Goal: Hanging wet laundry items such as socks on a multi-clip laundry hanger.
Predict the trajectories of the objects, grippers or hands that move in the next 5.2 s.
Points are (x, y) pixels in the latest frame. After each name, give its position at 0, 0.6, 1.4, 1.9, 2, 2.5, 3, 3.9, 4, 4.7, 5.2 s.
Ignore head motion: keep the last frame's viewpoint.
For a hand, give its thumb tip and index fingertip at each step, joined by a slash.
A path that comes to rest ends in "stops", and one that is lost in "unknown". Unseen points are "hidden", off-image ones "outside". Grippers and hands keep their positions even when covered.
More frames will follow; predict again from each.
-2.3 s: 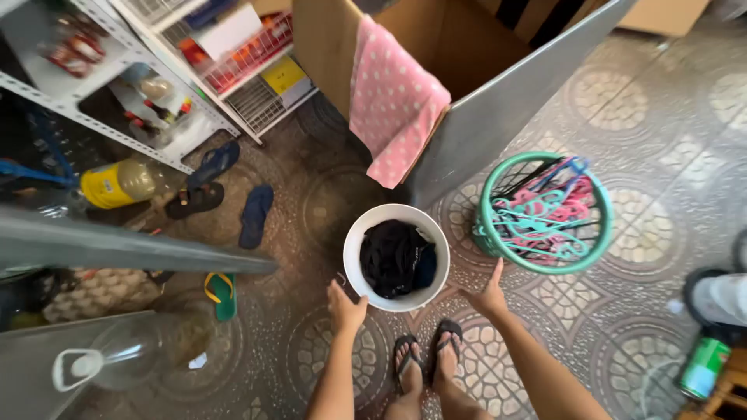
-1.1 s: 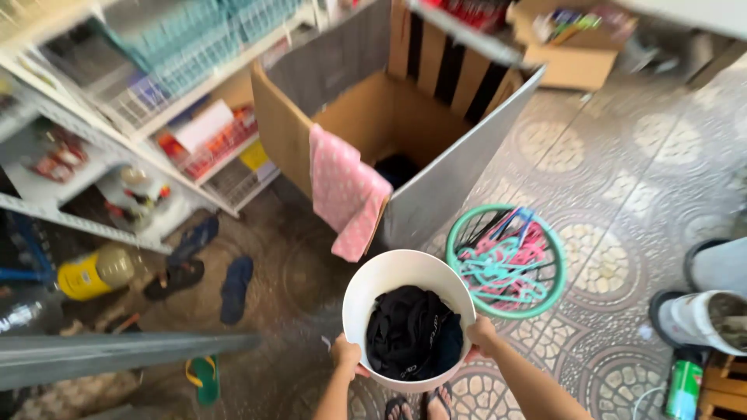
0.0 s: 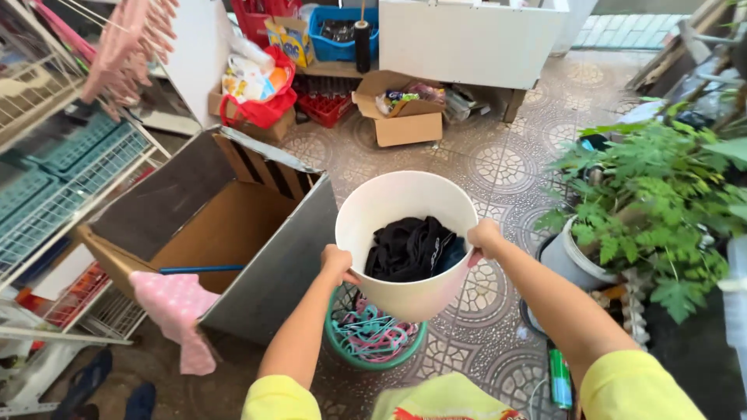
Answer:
white plastic bucket: (406, 243) (428, 178) (381, 155) (343, 165) (338, 169) (344, 192) (352, 203) stops
black underwear with lettered waistband: (418, 249) (418, 249) (418, 249) (418, 249) (418, 249) (418, 249) (418, 249) (326, 105) (320, 99) (294, 82) (255, 63)
left hand: (348, 256)/(351, 256) (383, 192)/(387, 192) (362, 173)/(361, 173) (338, 177)/(330, 179) (340, 181)/(335, 181) (350, 198)/(342, 199) (350, 196)/(336, 206) (316, 118)/(310, 123) (309, 104)/(305, 108) (292, 85)/(294, 86) (282, 121)/(276, 136)
right hand: (472, 238)/(468, 240) (478, 169)/(471, 169) (411, 116)/(405, 121) (365, 129)/(355, 130) (359, 134)/(351, 135) (356, 156)/(347, 157) (347, 169)/(341, 174) (353, 94)/(347, 91) (353, 93)/(342, 91) (285, 73)/(289, 81) (247, 50)/(241, 50)

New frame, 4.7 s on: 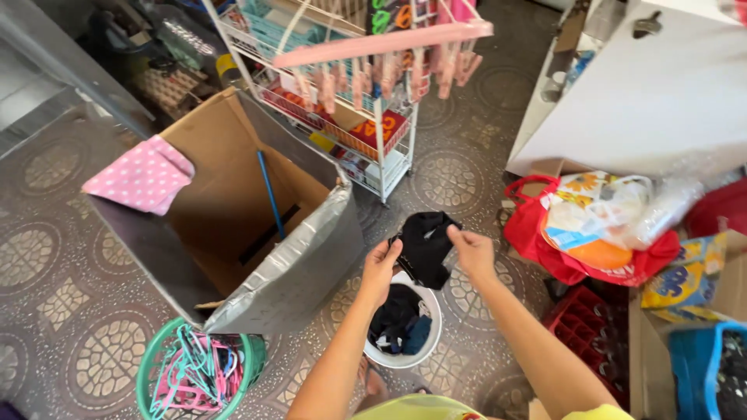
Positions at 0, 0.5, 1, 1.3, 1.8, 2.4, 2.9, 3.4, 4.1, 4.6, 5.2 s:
black underwear with lettered waistband: (425, 246) (415, 197) (397, 199) (396, 192) (387, 186) (392, 159) (388, 165) (397, 152) (383, 157) (388, 149) (379, 140)
pink multi-clip hanger: (383, 49) (383, 49) (383, 49) (383, 49) (383, 49) (383, 49) (370, 54) (369, 64) (371, 40) (366, 50) (373, 47)
left hand: (397, 243)/(405, 246) (379, 230)/(364, 223) (379, 143)/(389, 146) (382, 143)/(387, 144) (377, 143)/(372, 144) (380, 89)/(366, 72) (371, 98)/(368, 87) (368, 87)/(370, 85) (371, 79)/(366, 60) (356, 81)/(360, 74) (367, 81)/(369, 72)
right hand: (447, 230)/(446, 237) (426, 172)/(425, 162) (407, 174)/(408, 175) (407, 162)/(410, 164) (399, 131)/(393, 133) (396, 114)/(389, 120) (393, 113)/(388, 113) (397, 109)/(394, 107) (383, 109)/(381, 101) (384, 99)/(386, 90) (384, 85)/(385, 92)

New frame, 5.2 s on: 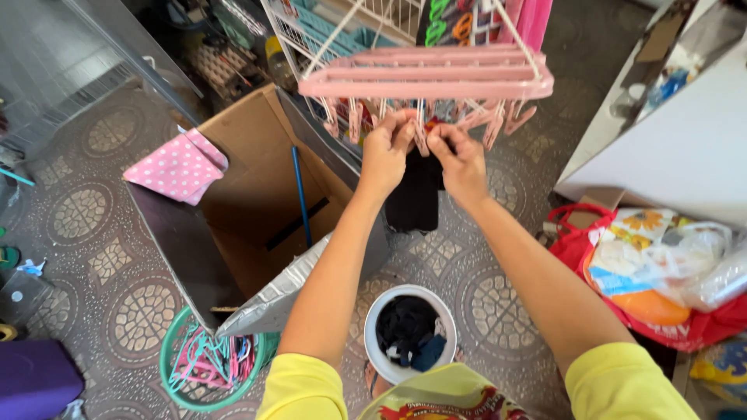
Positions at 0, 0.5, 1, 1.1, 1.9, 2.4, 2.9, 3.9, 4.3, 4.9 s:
white plastic bucket: (411, 333) (411, 333) (411, 333) (417, 340) (396, 343) (404, 355) stops
black underwear with lettered waistband: (414, 192) (437, 177) stops
teal underwear: (428, 352) (428, 352) (428, 352) (428, 352) (426, 363) (459, 332) (470, 291) (453, 321) (430, 284) (448, 280)
pink multi-clip hanger: (426, 77) (371, 101) stops
left hand: (411, 125)/(415, 112) (448, 213)/(434, 182) (446, 322)/(448, 312) (444, 333)/(445, 324) (431, 355)/(429, 354) (468, 321)/(468, 314) (439, 251)/(440, 240) (441, 284)/(446, 276) (416, 285)/(414, 242) (417, 208)/(405, 186)
right hand: (430, 138)/(430, 144) (458, 208)/(476, 177) (467, 330)/(474, 316) (462, 339)/(468, 325) (448, 345)/(452, 331) (458, 344)/(461, 324) (493, 327)/(501, 329) (474, 308)/(465, 278) (461, 293)/(462, 273) (462, 238)/(459, 237)

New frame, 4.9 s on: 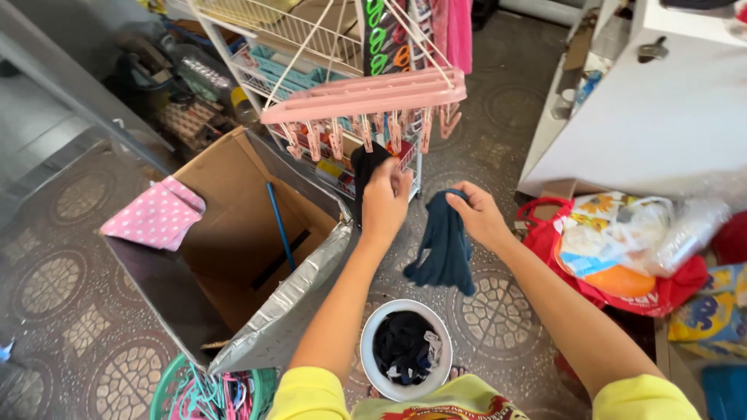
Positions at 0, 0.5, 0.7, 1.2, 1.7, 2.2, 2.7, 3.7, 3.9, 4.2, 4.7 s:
teal underwear: (444, 243) (444, 189) (443, 195) (437, 181) (430, 183) (437, 200) stops
pink multi-clip hanger: (364, 99) (371, 97) (376, 94) (380, 92) (377, 92) hidden hidden hidden hidden hidden hidden
left hand: (410, 173)/(397, 159) (416, 121)/(414, 117) (415, 120)/(412, 116) (413, 117)/(413, 113) (416, 130)/(403, 113) (416, 254)/(411, 245) (426, 332)/(424, 325) (423, 346)/(422, 342) (423, 344)/(423, 341) (417, 350)/(417, 347) (417, 328)/(415, 334)
right hand: (449, 197)/(446, 198) (435, 163)/(431, 156) (430, 156)/(426, 153) (432, 142)/(426, 132) (427, 147)/(424, 133) (458, 242)/(455, 241) (450, 341)/(449, 336) (437, 356)/(430, 340) (427, 356)/(426, 339) (424, 347)/(430, 337) (426, 376)/(433, 348)

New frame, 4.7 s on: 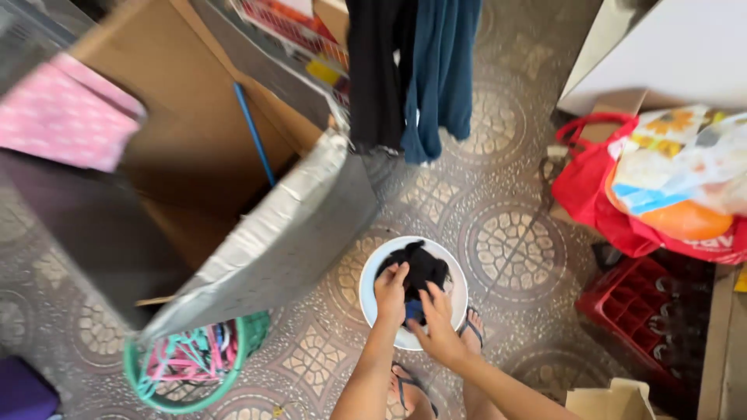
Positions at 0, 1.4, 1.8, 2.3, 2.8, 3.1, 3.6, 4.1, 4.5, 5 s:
plain black underwear: (413, 271) (518, 169) (564, 132) (641, 45) (537, 63) (517, 75) (522, 44) (507, 48) (481, 44) (462, 58)
left hand: (403, 264)/(401, 271) (503, 106)/(485, 107) (503, 83)/(483, 89) outside outside outside outside outside outside (437, 106)/(438, 71)
right hand: (411, 322)/(421, 290) (545, 127)/(542, 97) (575, 67)/(573, 44) outside outside (513, 0)/outside outside outside outside (468, 135)/(472, 114)

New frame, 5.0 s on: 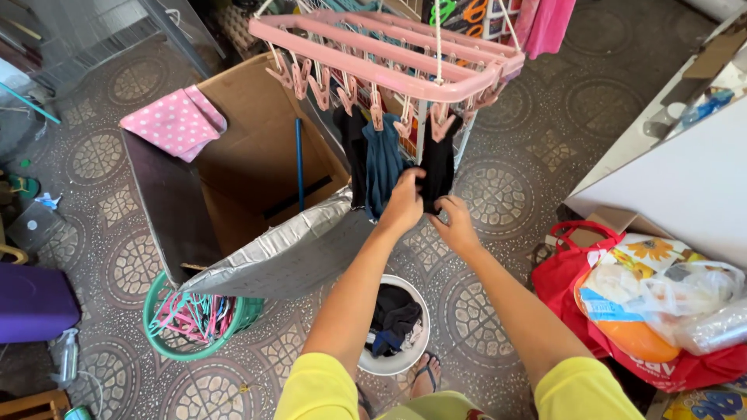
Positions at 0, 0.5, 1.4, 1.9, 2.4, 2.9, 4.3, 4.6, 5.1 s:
plain black underwear: (437, 166) (427, 176) (432, 198) (432, 154) stops
dark gray and blue underwear: (396, 325) (396, 325) (396, 325) (396, 325) (411, 311) (401, 319) (419, 266) (449, 244) (471, 238)
pink multi-clip hanger: (386, 54) (386, 54) (386, 54) (386, 54) (386, 54) (386, 54) (386, 54) (386, 54) (413, 77)
left hand: (414, 191)/(420, 169) (428, 227)/(426, 208) (388, 251)/(396, 237) (409, 295)/(403, 279) (396, 327)/(396, 318) (398, 317)/(390, 302) (415, 239)/(410, 210) (437, 225)/(431, 201) (481, 169)/(436, 141)
right hand: (431, 216)/(436, 203) (445, 240)/(439, 233) (472, 248)/(472, 223) (448, 285)/(462, 269) (416, 302)/(425, 296) (407, 320)/(414, 320) (450, 245)/(460, 226) (472, 225)/(473, 215) (467, 181)/(465, 175)

